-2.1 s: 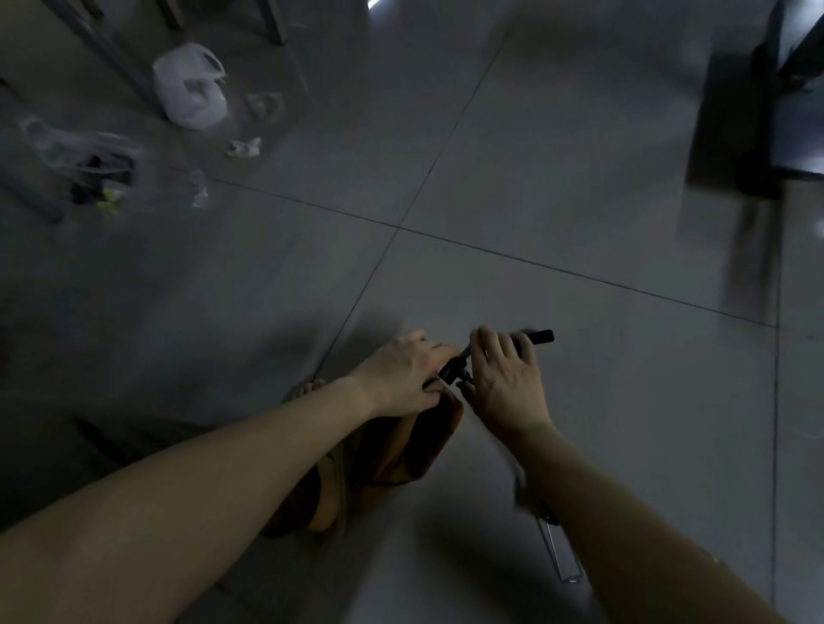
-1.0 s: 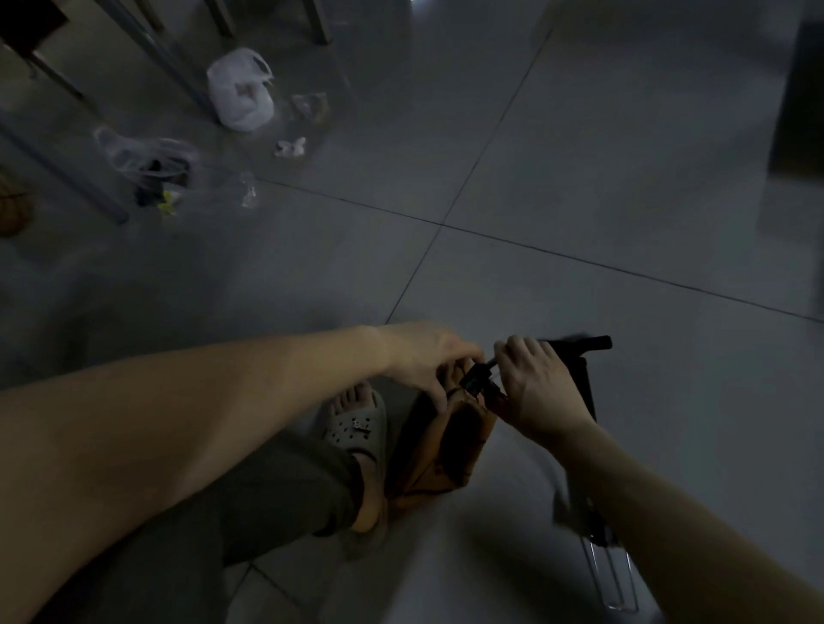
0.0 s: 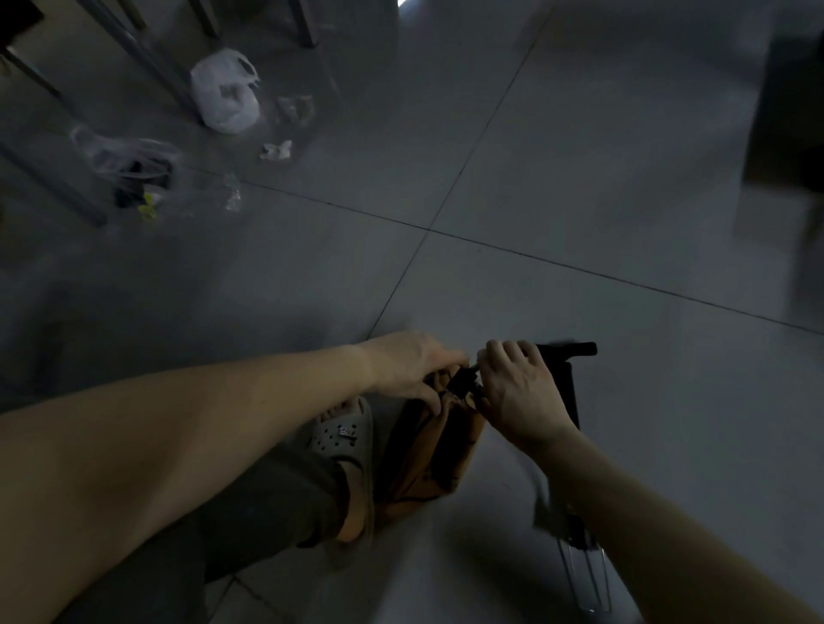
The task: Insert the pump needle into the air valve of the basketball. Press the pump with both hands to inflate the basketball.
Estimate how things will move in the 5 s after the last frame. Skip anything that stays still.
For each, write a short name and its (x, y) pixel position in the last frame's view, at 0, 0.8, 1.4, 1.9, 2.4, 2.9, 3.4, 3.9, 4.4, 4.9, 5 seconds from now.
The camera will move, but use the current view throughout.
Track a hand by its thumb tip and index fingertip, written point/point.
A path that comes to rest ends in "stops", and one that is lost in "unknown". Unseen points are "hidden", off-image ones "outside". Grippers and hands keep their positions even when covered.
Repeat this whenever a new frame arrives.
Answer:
orange basketball: (433, 443) (435, 444) (432, 437) (420, 428) (419, 420) (420, 430) (413, 431) stops
black hand pump with hose: (566, 427) (565, 428) (559, 432) (546, 419) (548, 419) (644, 385) (658, 432) (534, 560) (527, 591) (517, 550) (526, 566)
left hand: (446, 408)/(459, 374) (455, 411)/(461, 375) (445, 405)/(463, 358) (441, 383)/(442, 336) (445, 375)/(438, 340) (463, 371)/(460, 357) (625, 391)/(656, 336) (561, 558)/(563, 541) (515, 561)/(532, 552) (524, 510)/(542, 494) (537, 520)/(538, 497)
right hand: (473, 392)/(487, 371) (488, 397)/(495, 385) (494, 397)/(509, 362) (542, 438)/(564, 433) (533, 442)/(551, 440) (625, 439)/(638, 402) (610, 462)/(638, 421) (618, 593)/(632, 497) outside (569, 567)/(570, 544) (584, 575)/(581, 546)

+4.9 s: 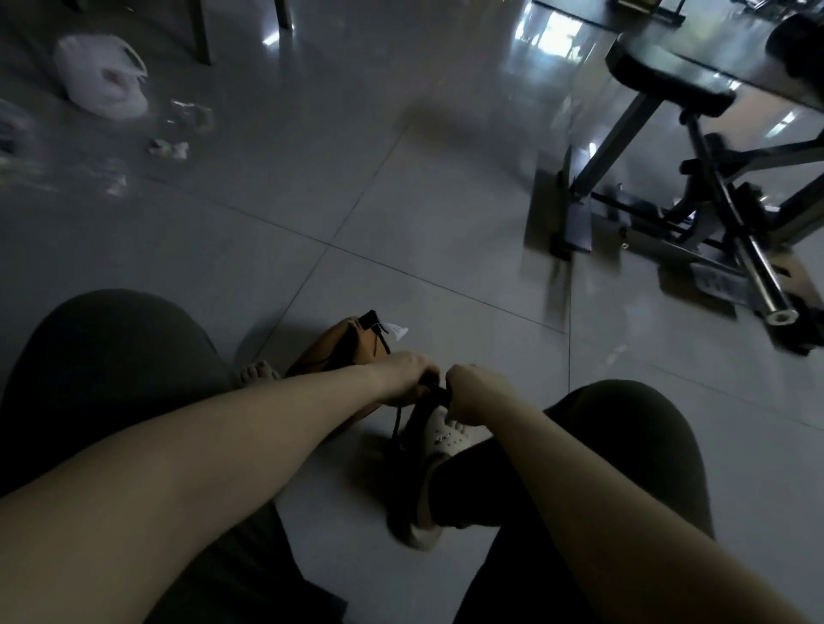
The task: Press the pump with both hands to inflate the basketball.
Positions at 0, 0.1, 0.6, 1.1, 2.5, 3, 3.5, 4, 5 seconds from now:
black hand pump with hose: (425, 409) (430, 417) (476, 394) (457, 420) (453, 428) (495, 375) (459, 423) (468, 409) (452, 437)
left hand: (427, 391)/(436, 384) (435, 393)/(433, 386) (478, 349)/(474, 341) (454, 397)/(460, 379) (448, 413)/(447, 404) (502, 339)/(496, 333) (455, 401)/(453, 396) (470, 391)/(470, 385) (449, 415)/(448, 411)
right hand: (454, 402)/(455, 390) (461, 404)/(459, 394) (519, 381)/(507, 370) (473, 425)/(487, 382) (459, 429)/(462, 422) (536, 353)/(526, 340) (474, 420)/(474, 411) (487, 415)/(487, 399) (458, 428)/(462, 418)

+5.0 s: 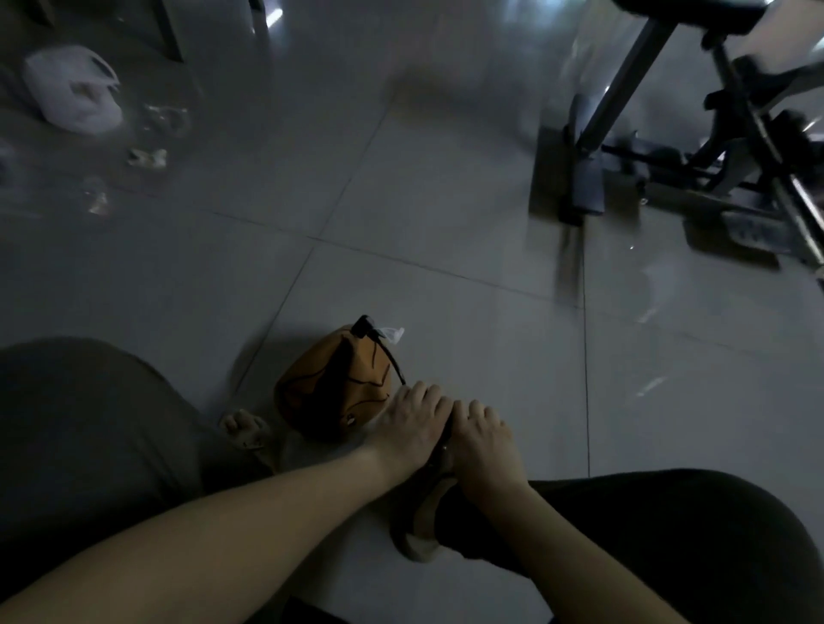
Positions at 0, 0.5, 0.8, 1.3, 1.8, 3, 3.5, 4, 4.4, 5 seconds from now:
black hand pump with hose: (444, 444) (482, 414) (449, 428) (450, 438) (464, 402) (464, 401) (446, 433) (462, 402) (455, 404) (444, 435)
left hand: (438, 421)/(438, 415) (484, 387)/(477, 373) (444, 399)/(443, 396) (448, 411)/(455, 398) (462, 372)/(463, 367) (460, 382)/(459, 373) (436, 411)/(440, 405) (467, 376)/(469, 360) (452, 386)/(449, 379) (437, 413)/(442, 405)
right hand: (450, 433)/(454, 422) (507, 399)/(503, 391) (471, 423)/(467, 421) (459, 423)/(458, 413) (484, 389)/(480, 384) (485, 396)/(488, 388) (464, 420)/(459, 422) (495, 397)/(487, 370) (467, 401)/(471, 390) (458, 428)/(455, 419)

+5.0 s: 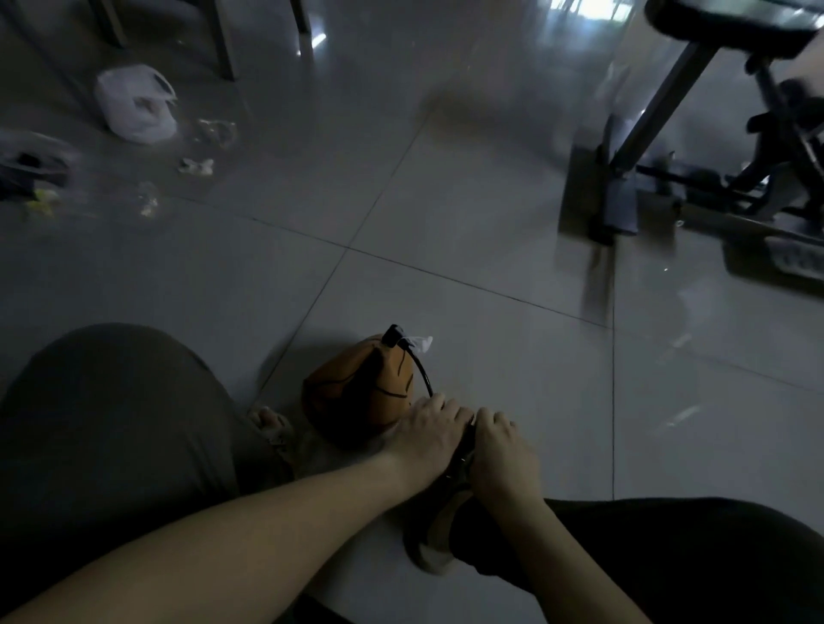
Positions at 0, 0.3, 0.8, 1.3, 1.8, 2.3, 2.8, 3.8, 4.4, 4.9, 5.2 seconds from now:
black hand pump with hose: (463, 450) (501, 412) (464, 440) (473, 449) (477, 424) (462, 447) (491, 410) (492, 414) (470, 438) (463, 458) (514, 408)
left hand: (457, 427)/(463, 420) (510, 377)/(514, 362) (463, 419)/(464, 417) (466, 429)/(475, 419) (474, 408)/(474, 399) (457, 423)/(462, 418) (501, 378)/(497, 368) (499, 375)/(497, 368) (467, 411)/(469, 410) (458, 427)/(465, 423) (508, 357)/(521, 343)
right hand: (477, 444)/(475, 435) (541, 400)/(536, 383) (488, 425)/(482, 429) (491, 448)/(488, 427) (504, 415)/(499, 414) (477, 440)/(474, 432) (534, 401)/(529, 387) (526, 403)/(527, 383) (490, 426)/(488, 421) (485, 451)/(487, 439) (549, 367)/(572, 373)

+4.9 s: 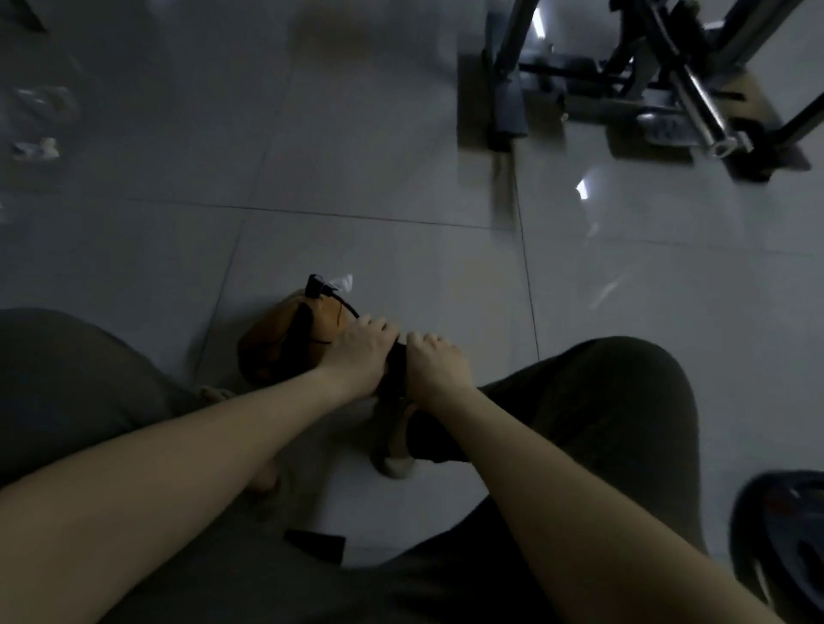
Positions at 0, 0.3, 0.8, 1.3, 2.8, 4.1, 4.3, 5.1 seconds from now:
black hand pump with hose: (395, 373) (411, 310) (396, 361) (396, 354) (395, 332) (396, 355) (392, 374) (396, 327)
left hand: (385, 348)/(391, 343) (397, 267)/(407, 251) (387, 331)/(390, 328) (387, 326)/(394, 316) (387, 310)/(385, 305) (383, 340)/(387, 330) (384, 368)/(384, 341) (386, 305)/(388, 291)
right hand: (412, 361)/(413, 351) (433, 266)/(450, 265) (417, 338)/(414, 341) (416, 338)/(414, 329) (409, 316)/(413, 315) (400, 327)/(406, 335) (396, 345)/(400, 348) (399, 298)/(408, 300)

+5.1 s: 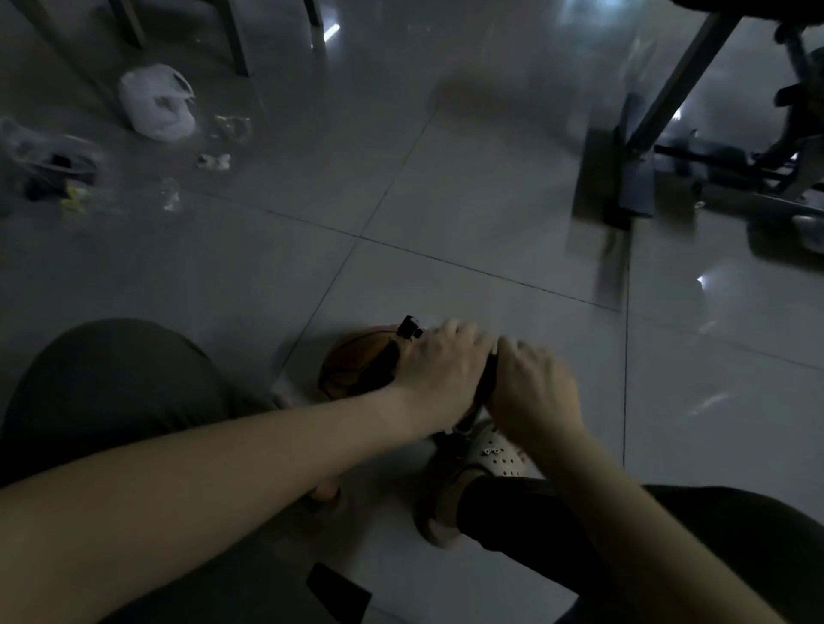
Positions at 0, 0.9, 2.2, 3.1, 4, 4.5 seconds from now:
black hand pump with hose: (482, 390) (482, 378) (478, 399) (490, 377) (470, 416) (468, 402)
left hand: (476, 365)/(481, 351) (476, 337)/(483, 330) (474, 369)/(474, 358) (484, 351)/(492, 327) (471, 387)/(477, 374) (468, 372)/(469, 366)
right hand: (491, 361)/(500, 365) (517, 359)/(513, 347) (490, 374)/(494, 365) (507, 357)/(515, 338) (485, 404)/(483, 394) (489, 393)/(487, 385)

